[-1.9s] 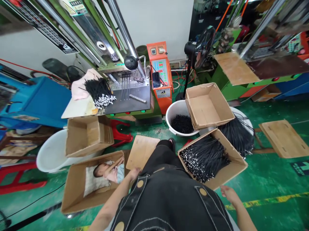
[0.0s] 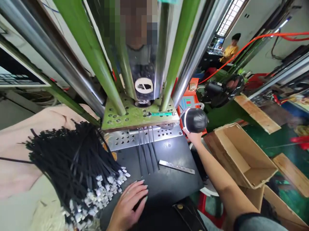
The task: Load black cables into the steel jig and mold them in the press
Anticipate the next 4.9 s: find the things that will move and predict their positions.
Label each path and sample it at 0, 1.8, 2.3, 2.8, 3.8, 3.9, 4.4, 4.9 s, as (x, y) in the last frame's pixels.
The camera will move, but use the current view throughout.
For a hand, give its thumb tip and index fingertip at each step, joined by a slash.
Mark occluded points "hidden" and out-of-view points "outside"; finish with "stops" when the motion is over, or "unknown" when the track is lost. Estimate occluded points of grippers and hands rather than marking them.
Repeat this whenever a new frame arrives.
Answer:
slotted steel jig bar: hidden (144, 128) (162, 146) (169, 147) (168, 152) (168, 152) (172, 152) (176, 172)
slotted steel jig bar: (177, 167) (177, 167) (177, 167) (177, 167) (177, 167) (177, 167) (177, 167) (177, 173)
bunch of molded black cables: (147, 151) (147, 151) (148, 183) (156, 188) (158, 140) (155, 138) (151, 140) (151, 140)
right hand: (186, 128)/(192, 125) (152, 112)/(149, 105) (173, 152)/(168, 149) (189, 150)/(181, 148) (176, 139)/(171, 133) (189, 136)/(183, 132) (194, 129)/(190, 123) (184, 172)/(181, 163)

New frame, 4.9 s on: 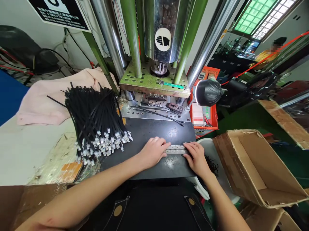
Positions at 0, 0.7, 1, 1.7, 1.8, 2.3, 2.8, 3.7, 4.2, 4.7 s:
slotted steel jig bar: (176, 148) (150, 155) (150, 155) (150, 155) (150, 155) (150, 155) (150, 155) (154, 153) (158, 154) (161, 153)
slotted steel jig bar: (176, 152) (150, 160) stops
black cable with metal plug: hidden hidden hidden (126, 127) (126, 129) (127, 130) (185, 157) (165, 166) stops
black cable with metal plug: hidden hidden hidden hidden hidden hidden (82, 165) (142, 167) (144, 169) (149, 169)
black cable with metal plug: hidden hidden hidden hidden hidden hidden hidden (118, 119) (148, 138) (179, 159)
left hand: (165, 154)/(169, 145) (135, 164)/(137, 153) (130, 164)/(133, 155) (115, 132)/(121, 130) (124, 136)/(128, 136) (117, 158)/(123, 152) (86, 167)/(93, 163) (148, 156)/(151, 155) (147, 156)/(152, 153) (147, 156)/(154, 151)
right hand: (184, 154)/(183, 144) (198, 125)/(195, 120) (203, 128)/(200, 122) (132, 132)/(131, 132) (135, 135)/(132, 132) (140, 139)/(137, 134) (174, 157)/(170, 159) (123, 136)/(125, 133) (174, 134)/(172, 137) (181, 150)/(176, 152)

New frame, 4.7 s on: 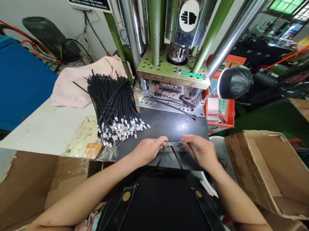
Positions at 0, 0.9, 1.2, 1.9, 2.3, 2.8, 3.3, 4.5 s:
slotted steel jig bar: (173, 144) (174, 140) (174, 139) (181, 140) (178, 139) (179, 138) (177, 139) (168, 139)
slotted steel jig bar: (174, 150) (174, 150) (174, 150) (224, 116) (179, 92) (175, 91) (171, 90) (171, 89)
black cable with metal plug: (177, 158) (184, 156) (183, 158) (186, 155) (183, 154) (182, 154) (183, 154) (177, 153)
black cable with metal plug: (160, 158) (171, 156) (170, 157) (173, 156) (172, 154) (172, 153) (172, 154) (164, 154)
black cable with metal plug: (192, 153) (190, 158) (187, 159) (190, 156) (189, 155) (188, 154) (189, 154) (182, 154)
black cable with metal plug: hidden hidden (133, 138) (163, 156) (161, 153) (163, 154) (166, 154) (160, 153)
left hand: (159, 145)/(165, 142) (115, 136)/(118, 131) (151, 134)/(153, 131) (169, 141)/(173, 141) (165, 141)/(169, 141) (165, 142)/(170, 142) (165, 141)/(168, 143) (147, 145)/(149, 137)
right hand: (195, 143)/(190, 145) (196, 144)/(193, 138) (185, 152)/(182, 151) (230, 129)/(228, 124) (187, 92)/(186, 90) unknown

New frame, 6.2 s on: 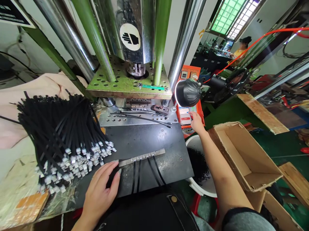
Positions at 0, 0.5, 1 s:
left hand: (118, 172)/(118, 163) (114, 178)/(115, 166) (93, 196)/(107, 175)
right hand: (193, 121)/(188, 113) (179, 150)/(174, 141) (179, 174)/(173, 158)

